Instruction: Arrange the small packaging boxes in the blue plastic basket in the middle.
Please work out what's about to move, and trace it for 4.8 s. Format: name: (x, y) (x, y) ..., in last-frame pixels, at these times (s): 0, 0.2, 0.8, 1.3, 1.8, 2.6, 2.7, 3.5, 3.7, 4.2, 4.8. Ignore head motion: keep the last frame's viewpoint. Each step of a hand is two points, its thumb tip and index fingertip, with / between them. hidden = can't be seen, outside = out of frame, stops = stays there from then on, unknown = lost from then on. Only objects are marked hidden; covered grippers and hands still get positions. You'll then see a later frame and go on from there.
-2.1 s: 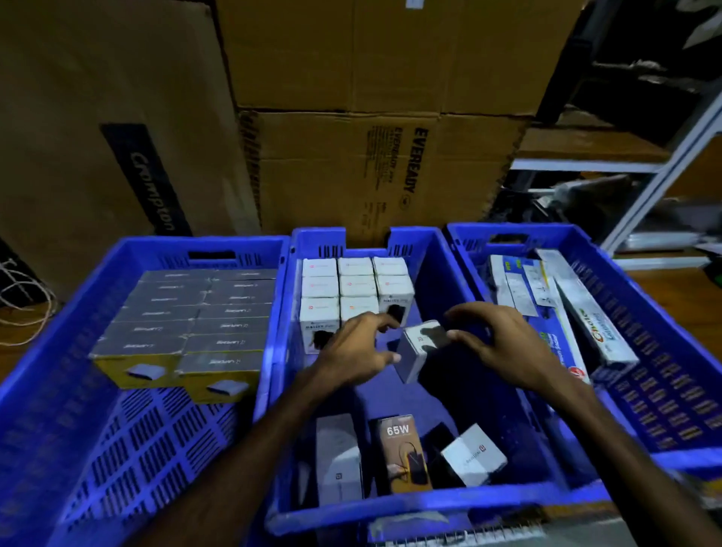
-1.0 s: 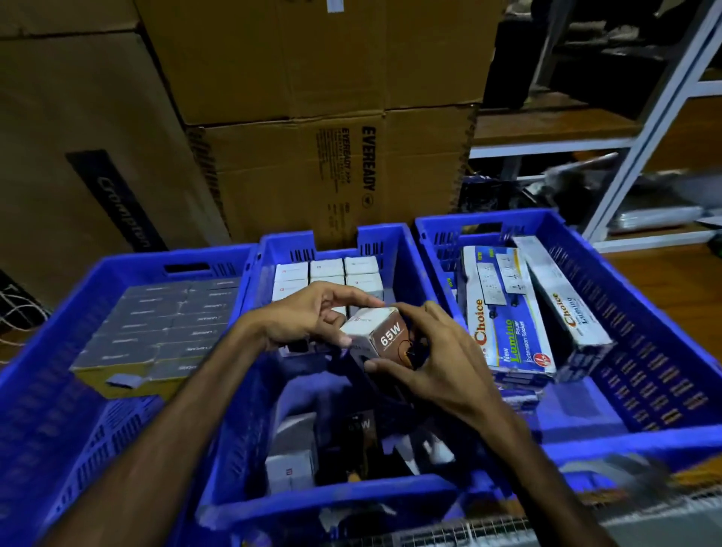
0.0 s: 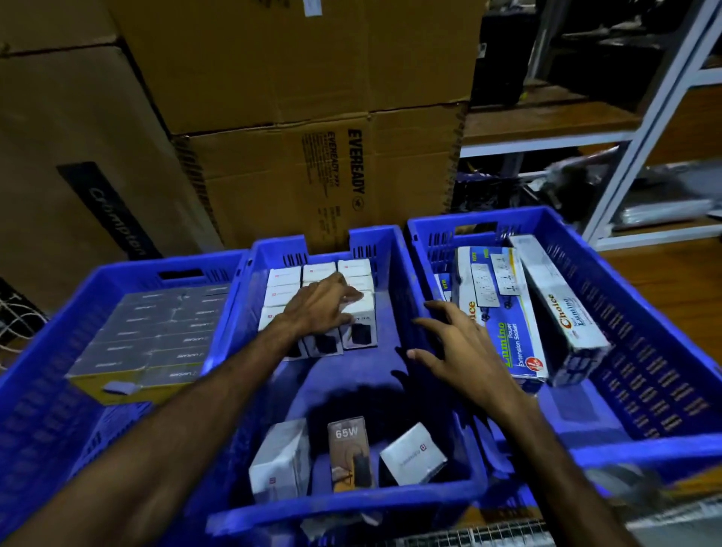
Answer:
small white and brown charger box: (413, 456) (413, 456) (413, 456) (413, 456) (406, 455) (366, 356) (359, 356) (273, 347) (271, 349) (273, 353) (259, 358)
left hand: (355, 319)/(358, 291) (355, 321)/(359, 296) (361, 462)/(369, 396) (402, 473)/(424, 422) (396, 486)/(410, 433) (370, 329)/(360, 360) (369, 329)/(343, 367) (265, 348)/(259, 308) (247, 341)/(246, 306) (237, 343)/(251, 327) (234, 349)/(250, 333)
right hand: (409, 352)/(415, 318) (409, 351)/(416, 320) (411, 350)/(415, 325) (412, 348)/(416, 324) (412, 347)/(416, 326) (357, 376)/(375, 313) (352, 379)/(365, 314) (287, 360)/(294, 313) (284, 360)/(286, 317) (290, 360)/(295, 338) (277, 403)/(299, 375)

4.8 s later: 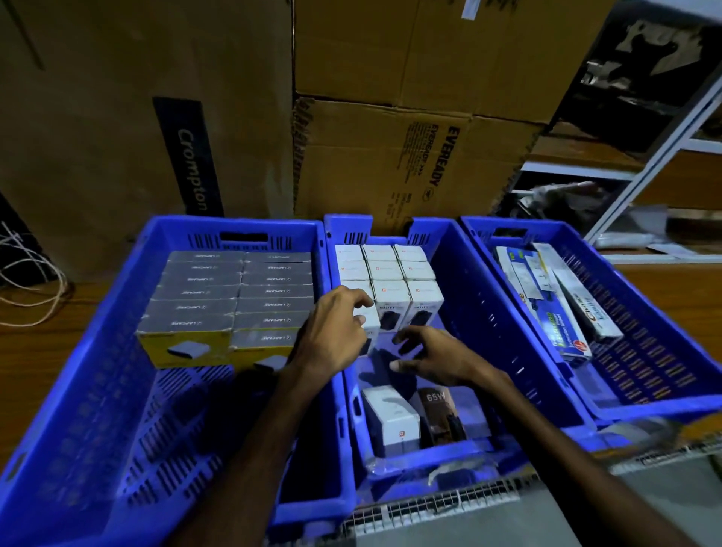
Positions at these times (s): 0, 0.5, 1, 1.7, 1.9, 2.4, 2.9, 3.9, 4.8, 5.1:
small white and brown charger box: (391, 420) (390, 416) (444, 364) (443, 328) (428, 323) (408, 320) (405, 325) stops
small white and brown charger box: (440, 415) (440, 415) (440, 415) (440, 415) (440, 415) (440, 415) (440, 415) (441, 417) (501, 350) (504, 324)
left hand: (355, 315)/(370, 301) (368, 318)/(375, 304) (435, 343)/(427, 292) (455, 349)/(423, 312) (436, 346)/(414, 307) (389, 314)/(388, 303) (404, 334)/(409, 330) (473, 394)/(427, 372) (478, 329)/(470, 312) (487, 297)/(465, 300)
right hand: (390, 367)/(396, 344) (377, 417)/(393, 376) (472, 358)/(453, 326) (476, 319)/(459, 290) (459, 320)/(442, 292) (421, 325)/(412, 297) (412, 328)/(419, 313) (492, 374)/(484, 361) (490, 367)/(499, 293) (493, 356)/(518, 283)

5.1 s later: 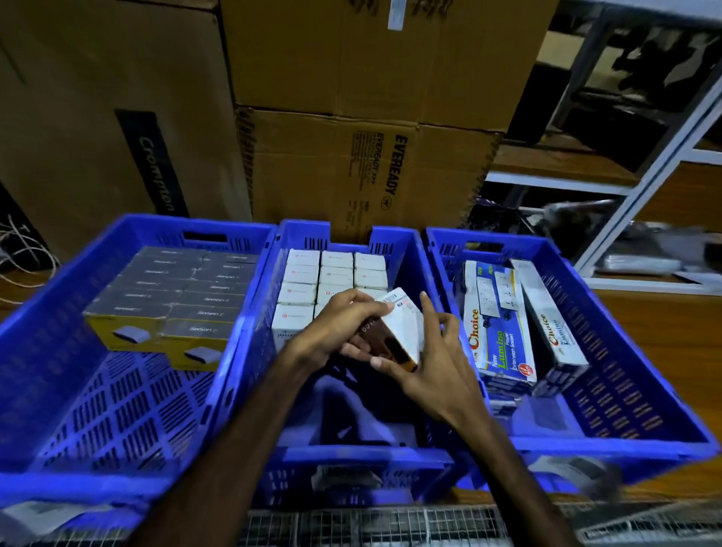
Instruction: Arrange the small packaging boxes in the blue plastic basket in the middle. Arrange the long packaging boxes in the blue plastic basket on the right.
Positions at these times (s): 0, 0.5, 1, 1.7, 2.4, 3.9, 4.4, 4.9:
small white and brown charger box: (394, 330) (376, 320) (401, 307) (372, 323) (366, 329) (364, 330) (370, 333) (370, 333)
left hand: (392, 303)/(380, 307) (359, 272)/(375, 285) (383, 319)/(380, 285) (373, 328)/(372, 293) (384, 355)/(389, 334) (408, 342)/(403, 333) (468, 349)/(467, 339) (494, 321)/(490, 315)
right hand: (372, 361)/(423, 291) (401, 313)/(377, 317) (435, 308)/(437, 292) (435, 371)/(440, 347) (436, 373)/(440, 351) (449, 362)/(449, 349) (524, 341)/(531, 358) (497, 335)/(492, 366)

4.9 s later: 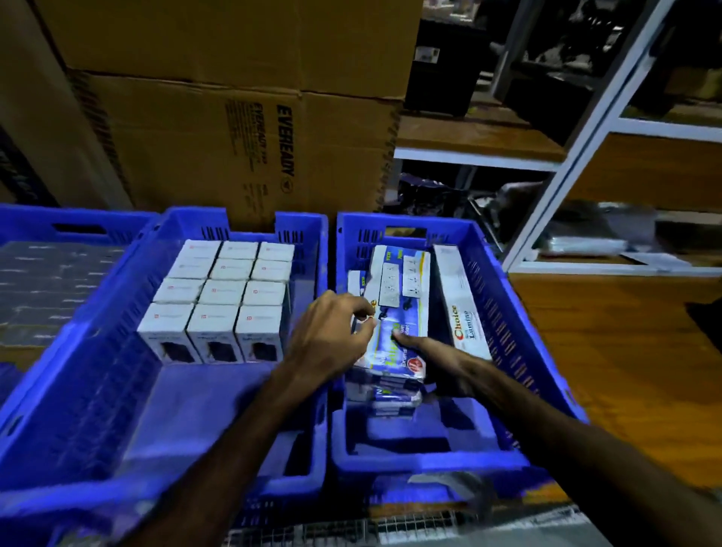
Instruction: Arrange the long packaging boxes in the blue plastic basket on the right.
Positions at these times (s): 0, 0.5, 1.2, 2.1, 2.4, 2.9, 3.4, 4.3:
long Choice Lumino extension socket box: (394, 314) (383, 307) (382, 263) (421, 291) (439, 298) (432, 309) stops
long Choice Lumino extension socket box: (384, 395) (384, 395) (384, 395) (384, 395) (384, 395) (384, 395) (384, 395) (424, 334)
left hand: (372, 318)/(373, 311) (366, 321)/(368, 317) (410, 278)/(389, 266) (432, 276)/(436, 292) (454, 279)/(453, 293) (445, 289)/(416, 297) (454, 285)/(415, 284) (391, 332)/(365, 308)
right hand: (389, 332)/(392, 364) (387, 332)/(384, 342) (376, 333)/(422, 285) (518, 349)/(523, 336) (516, 348)/(521, 335) (518, 351)/(521, 333) (517, 350)/(520, 333) (505, 349)/(521, 328)

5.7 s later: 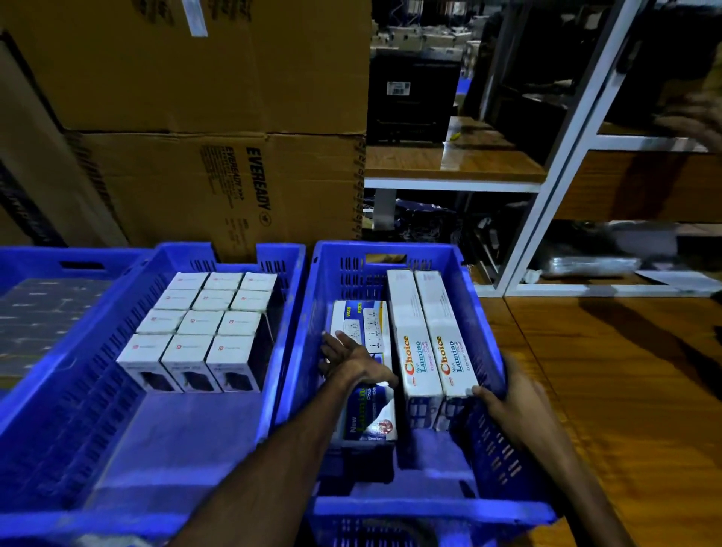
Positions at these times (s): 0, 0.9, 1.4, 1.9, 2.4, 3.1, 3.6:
long Choice Lumino extension socket box: (363, 370) (365, 333) (354, 327) (378, 337) (381, 332) (379, 337) (375, 342)
left hand: (401, 385)/(332, 335) (360, 316)/(378, 312) (343, 310)/(355, 302) (367, 317)/(386, 324) (369, 327)/(382, 326) (376, 325)/(381, 319) (363, 306)/(368, 322)
right hand: (475, 371)/(494, 355) (455, 374)/(471, 337) (406, 374)/(424, 341) (480, 368)/(489, 352) (483, 372)/(488, 344) (475, 368)/(490, 347) (467, 373)/(492, 343)

